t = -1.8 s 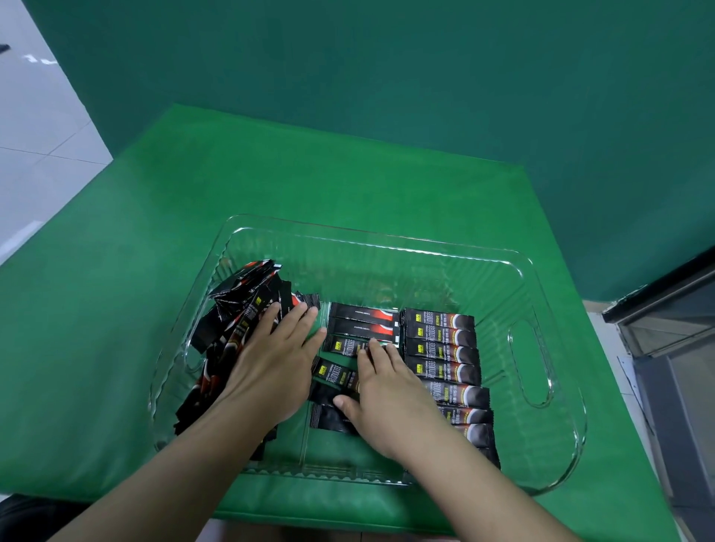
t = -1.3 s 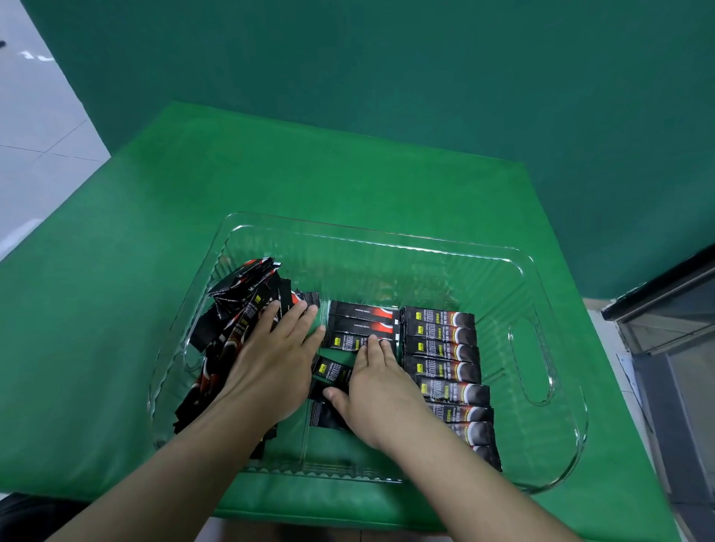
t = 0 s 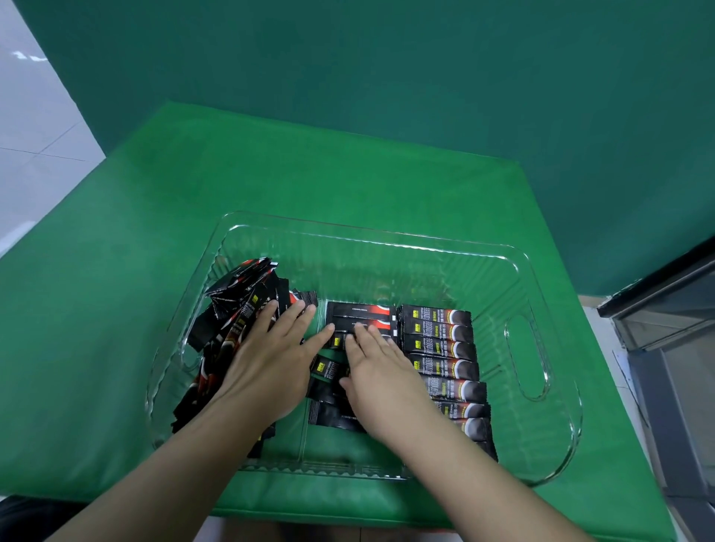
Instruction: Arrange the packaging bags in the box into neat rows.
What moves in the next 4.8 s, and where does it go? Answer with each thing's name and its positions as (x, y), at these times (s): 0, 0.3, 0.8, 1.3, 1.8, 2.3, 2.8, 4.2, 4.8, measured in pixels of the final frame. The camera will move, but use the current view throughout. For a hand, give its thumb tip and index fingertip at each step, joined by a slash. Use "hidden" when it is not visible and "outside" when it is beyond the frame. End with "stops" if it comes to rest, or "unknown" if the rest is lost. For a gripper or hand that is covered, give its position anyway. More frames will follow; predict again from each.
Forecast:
black coffee sachet with yellow label: (345, 372) (345, 372) (352, 361) stops
black and red coffee sachet: (343, 396) (343, 396) (343, 396) (343, 394) (350, 382) (355, 379) stops
black and red coffee sachet: (347, 418) (347, 418) (347, 418) (347, 418) (347, 426) (350, 407) (356, 397) stops
left hand: (290, 377)/(314, 331) (295, 361)/(300, 325) (282, 374)/(291, 337) (283, 371)/(290, 337) (290, 366)/(291, 338) (292, 364)/(291, 338) (296, 361)/(295, 337) (321, 355)/(319, 309) (287, 380)/(293, 337)
right hand: (341, 366)/(346, 319) (361, 401)/(355, 386) (373, 399)/(361, 382) (346, 389)/(347, 371) (340, 412)/(344, 385) (349, 405)/(346, 380) (366, 395)/(356, 377) (366, 395)/(361, 379) (344, 350)/(342, 327)

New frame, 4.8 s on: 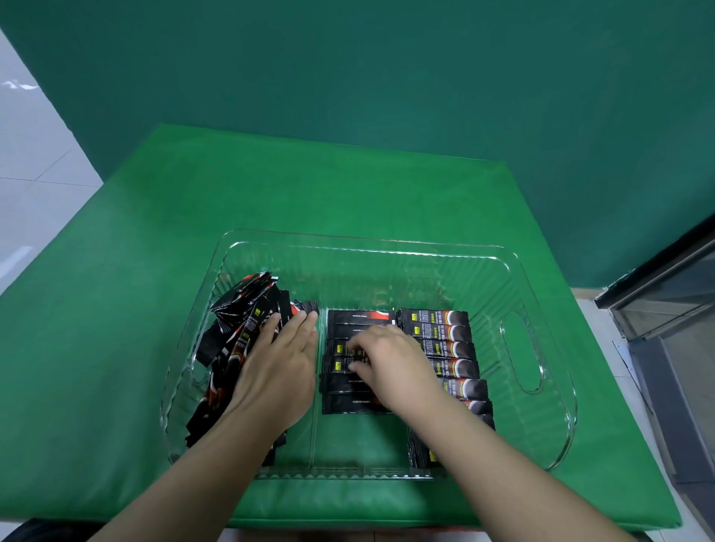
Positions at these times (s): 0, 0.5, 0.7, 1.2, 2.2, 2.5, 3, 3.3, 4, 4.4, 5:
black coffee sachet with cup picture: hidden (297, 312) (295, 313) (297, 314) (373, 370) (359, 398) (347, 428) (345, 426) (353, 426) (359, 426) (359, 425)
black coffee sachet with cup picture: hidden hidden hidden (297, 317) (374, 402) (355, 420) (355, 448) (356, 446) (358, 455) (358, 455) (359, 447)
left hand: (294, 390)/(297, 347) (312, 390)/(307, 342) (298, 405)/(294, 368) (305, 405)/(299, 368) (323, 372)/(323, 331) (318, 373)/(323, 330) (323, 373)/(323, 330) stops
right hand: (347, 357)/(343, 335) (314, 317)/(317, 302) (313, 316)/(312, 298) (308, 307)/(310, 300) (408, 382)/(407, 385) (397, 391)/(401, 408) (365, 424)/(366, 401) (358, 437)/(352, 421) (336, 432)/(306, 415) (354, 457)/(348, 433) (355, 433)/(357, 421)

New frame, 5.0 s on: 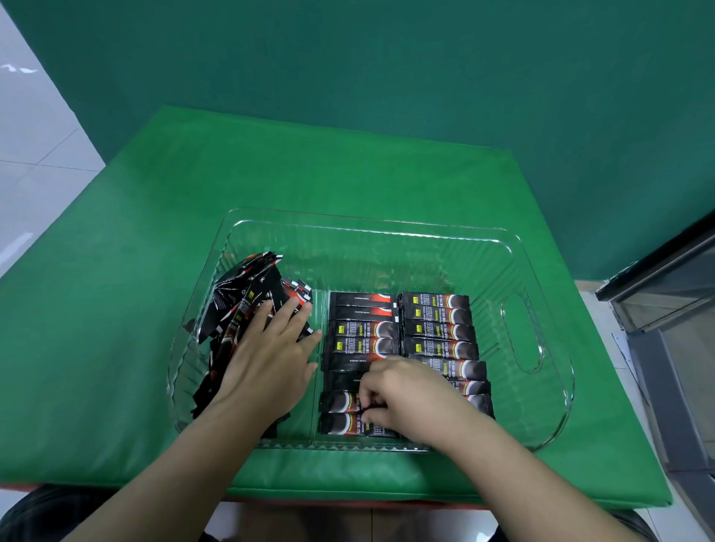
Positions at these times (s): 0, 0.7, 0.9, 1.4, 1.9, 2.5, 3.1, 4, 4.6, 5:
small bunch of black coffee sachets: hidden hidden (245, 271) (243, 272) (262, 255) (356, 280) (358, 301) (357, 318) stops
left hand: (326, 352)/(327, 313) (325, 354)/(318, 302) (306, 376)/(295, 327) (309, 372)/(296, 328) (309, 363)/(296, 322) (308, 370)/(296, 328) stops
right hand: (356, 409)/(358, 398) (344, 350)/(339, 329) (325, 312)/(318, 294) (269, 269)/(249, 248) (277, 253)/(270, 240) (372, 289)/(370, 282) (382, 299)/(372, 289) (383, 306)/(368, 298) (358, 309)/(356, 298) (365, 310)/(352, 302)

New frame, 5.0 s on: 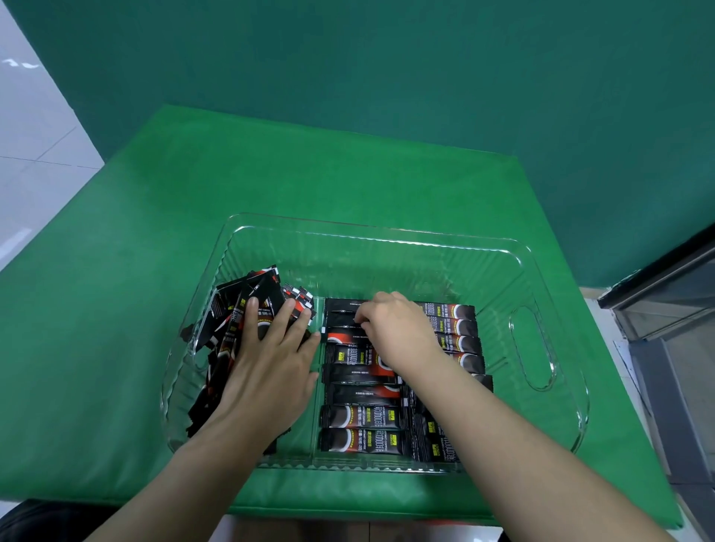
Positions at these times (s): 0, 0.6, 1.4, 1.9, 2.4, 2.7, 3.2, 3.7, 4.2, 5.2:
right hand: (368, 319)/(354, 311) (354, 362)/(353, 328) (337, 355)/(350, 311) (343, 350)/(359, 309) (339, 355)/(359, 313) (346, 349)/(374, 309) (345, 348)/(375, 310) (325, 342)/(318, 315) (324, 340)/(329, 315) (339, 334)/(361, 302)

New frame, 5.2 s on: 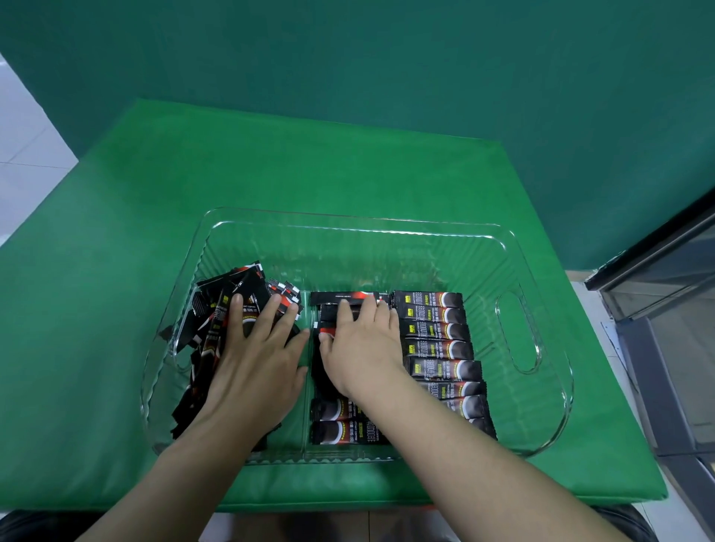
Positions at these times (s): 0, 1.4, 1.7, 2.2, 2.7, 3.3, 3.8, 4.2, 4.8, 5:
black and red coffee sachet: hidden hidden hidden hidden hidden hidden (275, 294) (304, 291) (350, 355) (350, 354)
left hand: (295, 376)/(292, 334) (292, 375)/(288, 338) (294, 375)/(291, 333) (295, 376)/(292, 334) (294, 377)/(292, 338) (307, 355)/(306, 315) (304, 359)/(296, 329) (311, 352)/(310, 310) stops
right hand: (326, 327)/(348, 294) (310, 310)/(319, 300) (330, 309)/(343, 285) (339, 327)/(361, 295) (346, 357)/(344, 316) (343, 372)/(353, 328) (296, 309)/(291, 295) (333, 292)/(330, 297) (352, 356)/(353, 328) (347, 358)/(347, 334)

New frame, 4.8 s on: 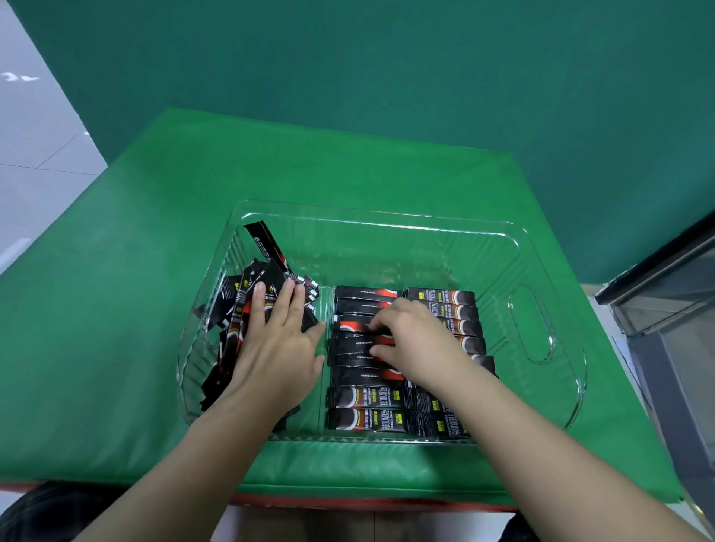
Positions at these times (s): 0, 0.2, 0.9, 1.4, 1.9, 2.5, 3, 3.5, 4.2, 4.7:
black and red coffee sachet: (268, 248) (268, 248) (268, 248) (268, 248) (263, 256) (367, 298) (364, 352) (366, 359) stops
left hand: (331, 342)/(329, 303) (330, 343)/(330, 305) (311, 367)/(316, 345) (310, 361)/(304, 332) (308, 371)/(301, 344) (327, 342)/(325, 308) (309, 368)/(305, 337) stops
right hand: (368, 346)/(369, 321) (363, 348)/(363, 326) (367, 340)/(365, 321) (304, 269)/(297, 245) (261, 244)/(270, 247) (366, 296)/(359, 289) (352, 359)/(345, 328) (354, 358)/(350, 341) (323, 296)/(318, 277) (271, 277)/(259, 254)

